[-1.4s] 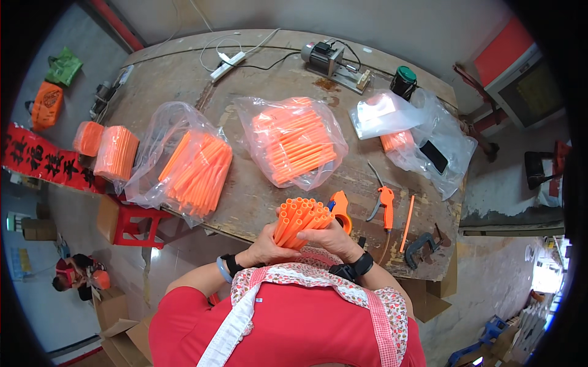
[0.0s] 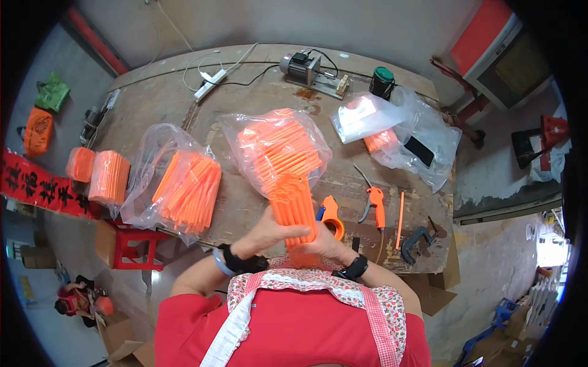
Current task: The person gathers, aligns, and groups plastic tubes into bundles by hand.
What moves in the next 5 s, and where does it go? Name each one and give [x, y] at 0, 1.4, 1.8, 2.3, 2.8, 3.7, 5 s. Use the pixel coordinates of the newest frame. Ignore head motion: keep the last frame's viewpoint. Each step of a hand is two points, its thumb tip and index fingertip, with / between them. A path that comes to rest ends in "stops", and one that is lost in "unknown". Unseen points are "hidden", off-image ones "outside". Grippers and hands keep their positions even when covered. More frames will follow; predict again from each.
bundle of orange plastic tubes: [296, 217] [308, 234] [309, 221] [304, 224] [303, 225] [295, 232] [163, 186]
left hand: [307, 227]/[308, 198] [322, 241]/[326, 213] [309, 237]/[303, 214] [302, 239]/[296, 215] [302, 240]/[297, 216] [298, 235]/[290, 218] [156, 204]/[151, 196]
right hand: [294, 249]/[287, 230] [311, 234]/[298, 195] [316, 244]/[321, 176] [307, 242]/[306, 187] [304, 240]/[302, 190] [294, 255]/[290, 199] [319, 231]/[315, 216]

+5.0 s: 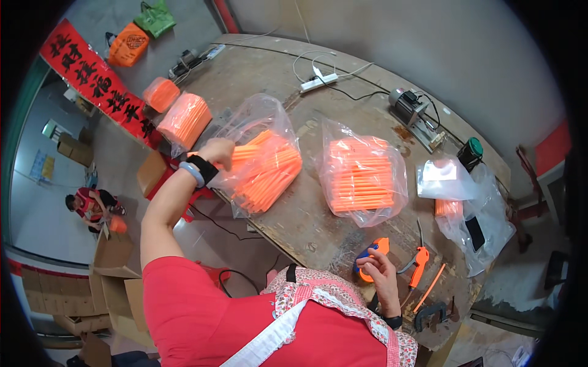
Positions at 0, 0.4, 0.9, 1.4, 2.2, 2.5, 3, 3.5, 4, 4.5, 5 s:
bundle of orange plastic tubes: [241, 154] [262, 141] hidden hidden hidden hidden hidden hidden hidden hidden hidden
bundle of orange plastic tubes: hidden hidden hidden hidden [392, 167] [383, 171] [386, 149] [391, 149] [408, 185] [384, 231] [355, 251]
orange air blow gun: [420, 260] [420, 260] [417, 261] [420, 287] [426, 316] [399, 309] [416, 318] [409, 320] [420, 337] [425, 282] [432, 269]
left hand: [227, 167]/[224, 157] [279, 140]/[278, 128] [368, 203]/[372, 183] [367, 181]/[374, 165] [393, 180]/[412, 179] [383, 181]/[406, 186] [388, 130]/[395, 126] [389, 127]/[398, 123] [403, 188]/[429, 184] [383, 243]/[393, 227] [359, 266]/[368, 252]
right hand: [366, 265]/[368, 250] [403, 277]/[411, 267] [413, 272]/[423, 266] [411, 294]/[411, 281] [409, 320]/[422, 306] [383, 314]/[396, 299] [396, 311]/[412, 298] [384, 309]/[397, 298] [397, 319]/[410, 309] [406, 283]/[406, 282] [399, 258]/[414, 242]

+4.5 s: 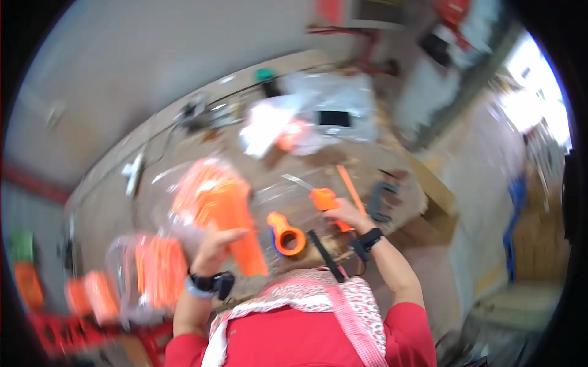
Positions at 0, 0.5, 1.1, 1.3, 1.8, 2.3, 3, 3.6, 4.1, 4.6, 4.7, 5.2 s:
bundle of orange plastic tubes: [237, 225] [240, 260] [248, 264] [250, 268] [259, 262] [257, 262] [259, 268] [251, 258] [243, 240] [251, 250] stops
orange air blow gun: [325, 201] [314, 196] stops
left hand: [244, 233]/[243, 213] [253, 265]/[250, 249] [250, 275]/[250, 257] [256, 280]/[256, 260] [268, 275]/[261, 259] [267, 278]/[260, 261] [274, 288]/[268, 265] [266, 278]/[262, 258] [260, 252]/[244, 238] [271, 265]/[250, 241] [270, 265]/[251, 241] [273, 269]/[257, 244]
right hand: [324, 214]/[324, 214] [285, 217]/[283, 192] [248, 262]/[228, 241] [253, 278]/[222, 253] [263, 276]/[232, 265] [260, 276]/[235, 264] [261, 288]/[232, 276] [251, 271]/[230, 261] [240, 264]/[235, 224] [248, 249]/[242, 236] [249, 250]/[243, 235] [250, 256]/[238, 235]

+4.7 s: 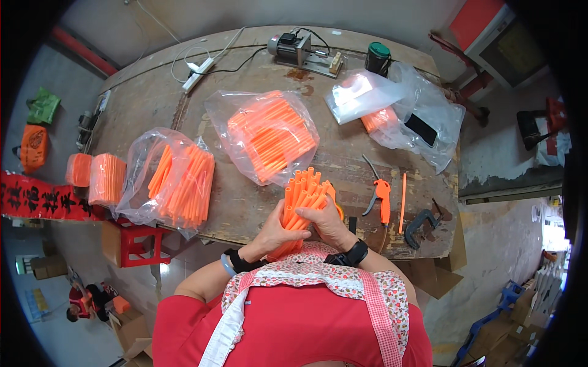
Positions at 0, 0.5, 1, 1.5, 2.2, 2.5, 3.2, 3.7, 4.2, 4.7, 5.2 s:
bundle of orange plastic tubes: [300, 209] [302, 209] [303, 204] [299, 216] [302, 217] [303, 217] [302, 219] [298, 228] [302, 221] [300, 220] [279, 239]
left hand: [309, 233]/[300, 199] [308, 238]/[304, 205] [307, 233]/[304, 204] [301, 238]/[307, 218] [300, 241]/[313, 211] [300, 243]/[314, 212] [299, 243]/[314, 212] [302, 245]/[314, 222] [302, 243]/[316, 215] [303, 239]/[314, 215] [292, 230]/[298, 232]
right hand: [299, 209]/[297, 190] [298, 216]/[295, 188] [293, 217]/[301, 179] [317, 203]/[312, 172] [310, 201]/[306, 176] [308, 201]/[306, 174] [324, 201]/[310, 174] [307, 215]/[303, 209] [324, 192]/[316, 184] [310, 229]/[317, 161] [314, 224]/[301, 211]

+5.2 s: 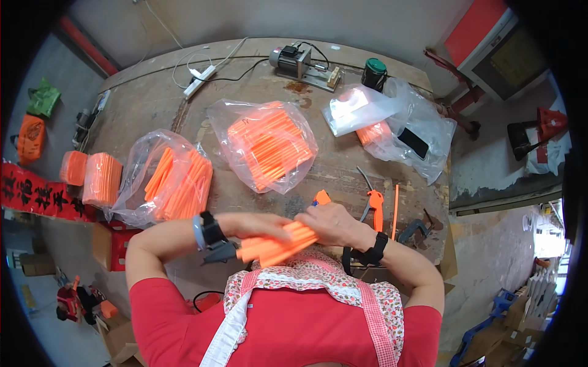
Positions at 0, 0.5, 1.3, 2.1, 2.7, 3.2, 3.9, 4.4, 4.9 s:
bundle of orange plastic tubes: [277, 244] [287, 218] [290, 220] [289, 225] [299, 230] [294, 229] [156, 176] hidden hidden
left hand: [291, 235]/[296, 238] [297, 217]/[302, 200] [294, 246]/[294, 226] [288, 241]/[291, 224] [293, 254]/[296, 235] [290, 256]/[294, 234] [157, 187]/[157, 171] [269, 164]/[273, 159] [277, 149]/[266, 122]
right hand: [311, 231]/[299, 217] [297, 253]/[292, 242] [288, 231]/[280, 214] [291, 230]/[282, 205] [303, 241]/[283, 205] [297, 246]/[278, 208] [317, 235]/[307, 215] [376, 211]/[381, 202] [371, 217]/[384, 206]

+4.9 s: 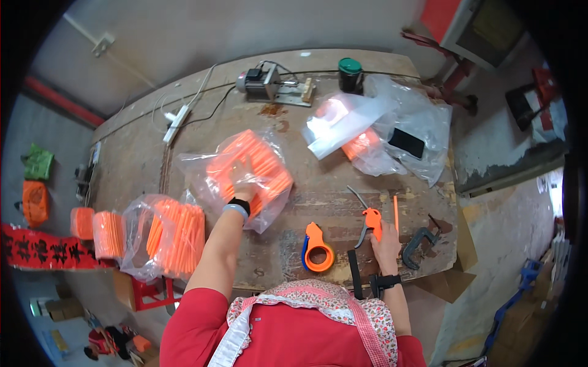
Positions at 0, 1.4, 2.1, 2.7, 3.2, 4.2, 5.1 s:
bundle of orange plastic tubes: hidden [249, 188] [231, 163] [238, 160] [239, 160] [257, 252] [275, 277]
orange air blow gun: [373, 221] [373, 297] [341, 328] [335, 325] [353, 300] [359, 224] [349, 223]
left hand: [265, 179]/[247, 154] [249, 190]/[266, 180] [224, 154]/[233, 141] [225, 150]/[235, 135] [225, 150]/[240, 136] [261, 272]/[257, 244] [276, 290]/[275, 268]
right hand: [372, 236]/[384, 221] [362, 299]/[366, 279] [330, 309]/[333, 292] [329, 310]/[334, 293] [343, 294]/[348, 279] [353, 237]/[350, 229] [287, 275]/[276, 252]

